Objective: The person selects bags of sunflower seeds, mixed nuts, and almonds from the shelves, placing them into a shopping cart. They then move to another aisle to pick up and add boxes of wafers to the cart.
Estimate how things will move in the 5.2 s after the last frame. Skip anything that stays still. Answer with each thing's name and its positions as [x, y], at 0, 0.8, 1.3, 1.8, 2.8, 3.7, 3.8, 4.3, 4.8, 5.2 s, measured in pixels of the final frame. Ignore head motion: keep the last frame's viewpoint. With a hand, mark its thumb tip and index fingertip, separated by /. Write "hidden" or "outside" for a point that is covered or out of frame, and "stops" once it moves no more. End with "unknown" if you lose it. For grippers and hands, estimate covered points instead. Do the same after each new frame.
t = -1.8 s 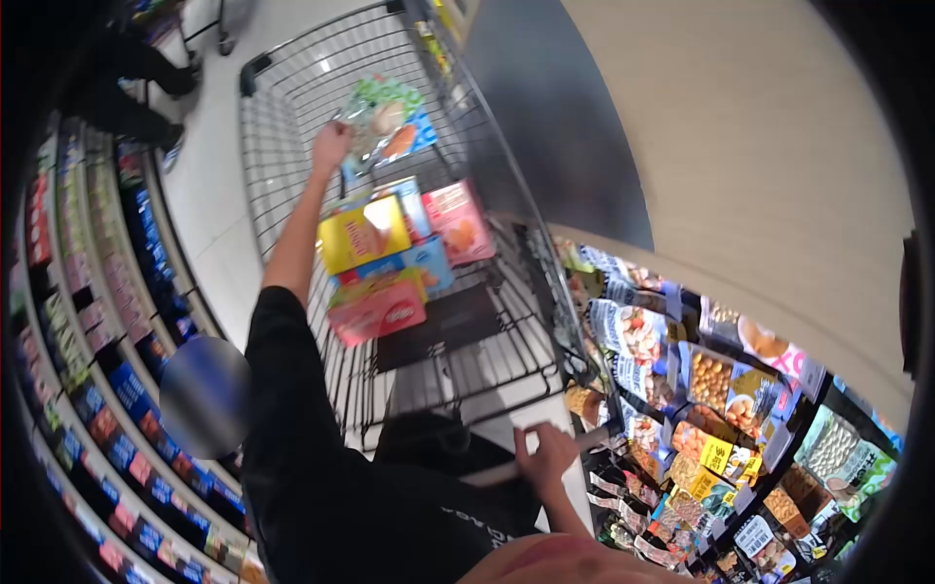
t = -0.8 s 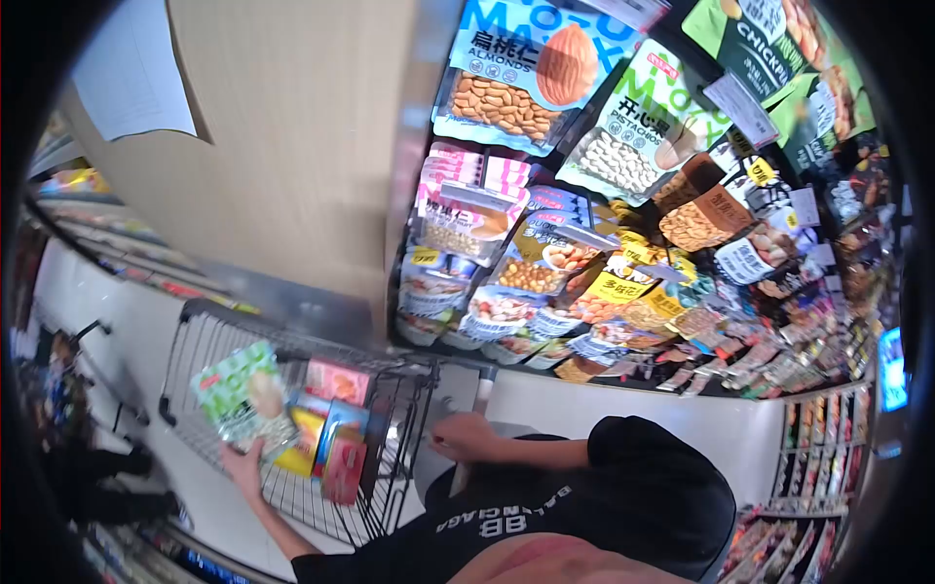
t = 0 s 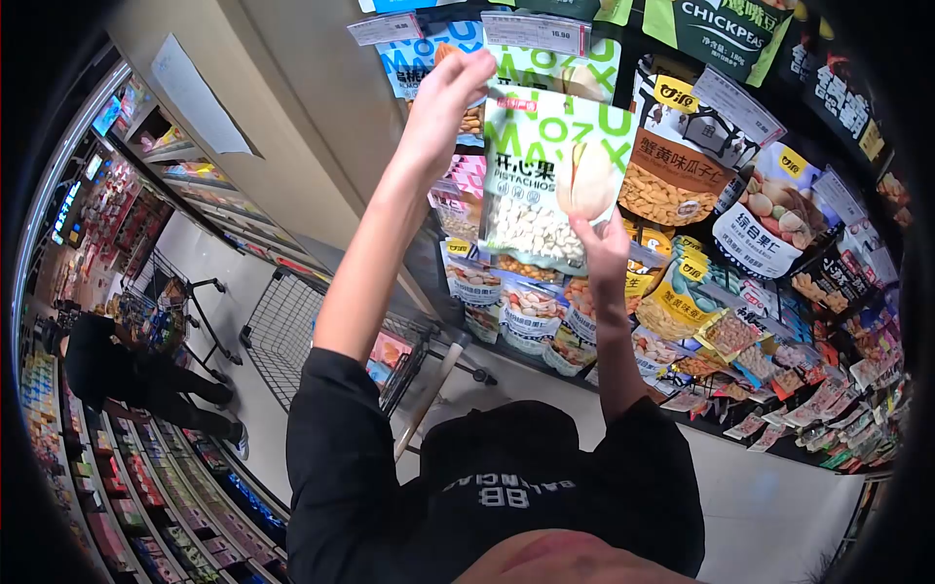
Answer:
green pistachio bag: [552, 178] [540, 129] [540, 128] [542, 128] [563, 111] stops
blue almond bag: [328, 329] [328, 329] [328, 329] [328, 329] [328, 329] [324, 333] [324, 333] [288, 323] [345, 300] [438, 271]
left hand: [485, 65]/[490, 73] [417, 18]/[467, 11] [410, 26]/[453, 19] [414, 34]/[458, 27] [419, 345]/[425, 351] [317, 350]/[310, 350] [320, 351]/[313, 352] [295, 343]/[290, 343] [346, 333]/[337, 321] [416, 310]/[417, 293]
right hand: [573, 215]/[582, 195] [562, 150]/[569, 142] [561, 148]/[567, 142] [563, 151]/[572, 149] [510, 235]/[535, 202] [397, 385]/[405, 372] [396, 383]/[404, 373] [394, 378]/[398, 370] [407, 337]/[406, 318] [479, 289]/[479, 264]

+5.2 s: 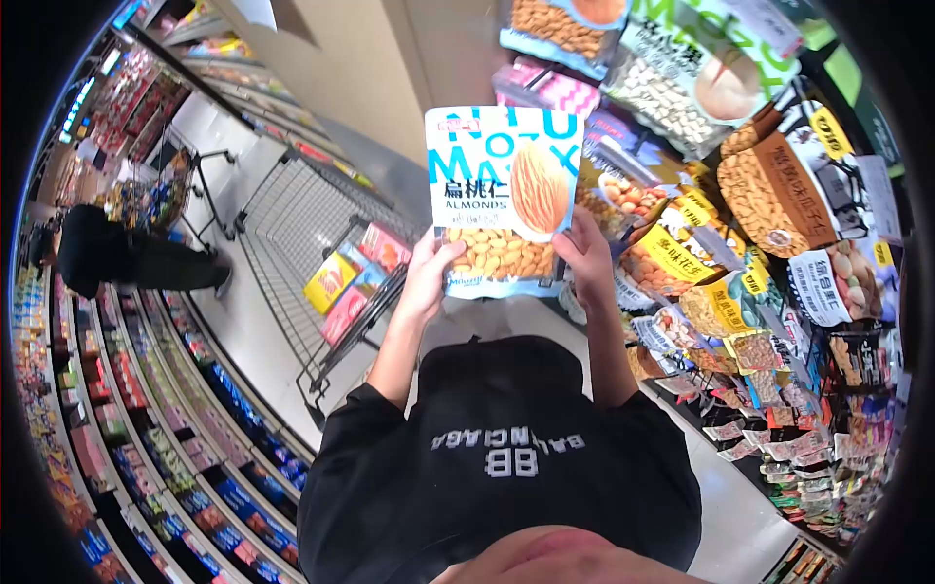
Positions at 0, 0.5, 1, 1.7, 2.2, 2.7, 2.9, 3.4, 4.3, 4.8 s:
blue almond bag: [504, 201] [562, 86] [506, 5] outside outside [497, 14] [497, 14] [497, 14] hidden hidden
pink Nabati wafer box: [345, 314] [345, 314] [345, 314] [345, 314] [345, 314] [345, 314] [345, 314] [345, 314] [258, 270] [212, 196]
wire shopping cart: [329, 263] [329, 263] [329, 263] [329, 263] [340, 259] [350, 282] [344, 281] [306, 257] [239, 221] [223, 198]
left hand: [465, 243]/[468, 219] outside outside outside [411, 303]/[402, 293] [379, 366]/[371, 366] [367, 363]/[363, 363] [300, 318]/[300, 319] [218, 244]/[212, 258] [198, 230]/[197, 240]
right hand: [551, 237]/[555, 205] [605, 117]/[625, 92] [566, 21]/[588, 8] [573, 14]/[587, 5] [563, 27]/[596, 28] [501, 159]/[512, 148] [416, 253]/[413, 245] [317, 255]/[323, 249] [235, 240]/[233, 236] [193, 183]/[197, 174]

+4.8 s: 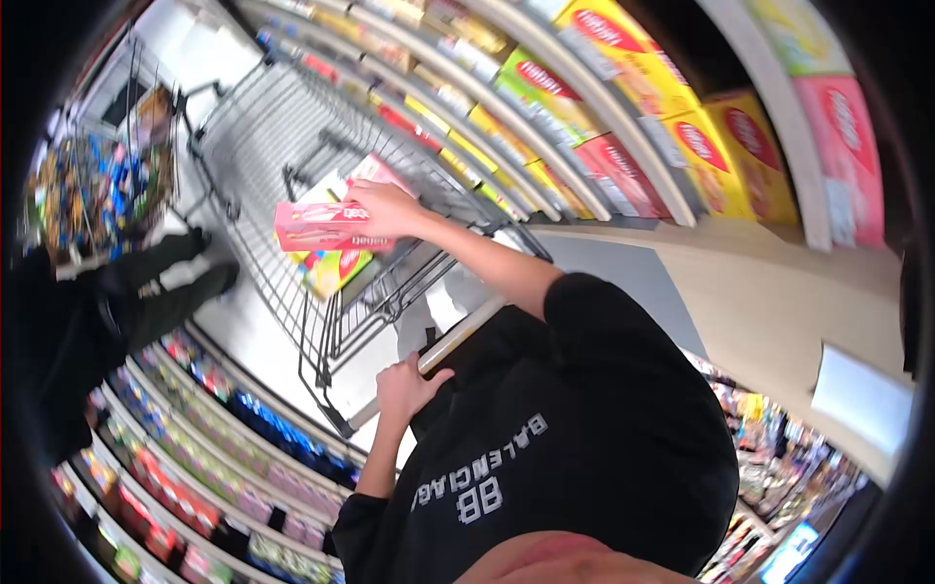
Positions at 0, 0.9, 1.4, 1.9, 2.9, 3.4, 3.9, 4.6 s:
pink Nabati wafer box: [333, 226] [615, 192] [698, 208] hidden hidden hidden hidden hidden
green Nabati wafer box: [339, 272] [339, 272] [339, 272] [339, 272] [339, 272] [339, 272] [339, 272] [294, 197]
wire shopping cart: [336, 219] [290, 166] [290, 166] [290, 166] [290, 166] [296, 189] [300, 190] [277, 140]
left hand: [453, 372]/[417, 371] [620, 218]/[612, 165] [739, 224]/[737, 133] [561, 232]/[569, 188] [431, 306]/[433, 281] [436, 294]/[424, 250] [341, 233]/[343, 230] [288, 223]/[276, 208]
right hand: [356, 237]/[354, 208] [631, 256]/[661, 223] [786, 318]/[833, 268] unknown

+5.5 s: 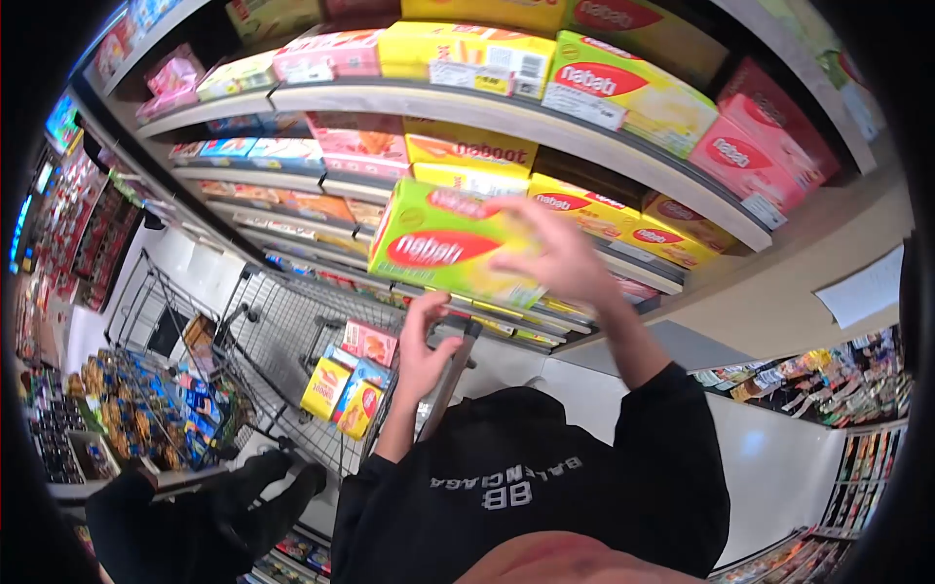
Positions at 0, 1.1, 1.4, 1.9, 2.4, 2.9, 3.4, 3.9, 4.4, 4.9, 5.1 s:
green Nabati wafer box: [456, 244] [638, 23] [640, 27] [639, 54] stops
yellow Nabati wafer box: [361, 409] [361, 409] [361, 409] [361, 409] [361, 406] [360, 394] [372, 343] [548, 230] [570, 180] stops
left hand: [463, 340]/[442, 304] [476, 388]/[472, 372] [476, 388]/[472, 373] [431, 371]/[427, 369] [351, 410]/[338, 410] [355, 410]/[343, 406] [382, 367]/[374, 352] [470, 399]/[462, 370] [469, 405]/[463, 382] stops
right hand: [495, 261]/[490, 208] [689, 42]/[714, 54] [692, 42]/[719, 56] [440, 310]/[432, 298] [428, 378]/[427, 377] [428, 376]/[429, 376] [398, 367]/[399, 326] [573, 258]/[576, 214] [601, 204]/[609, 174] [608, 183]/[627, 188] [609, 182]/[630, 193]

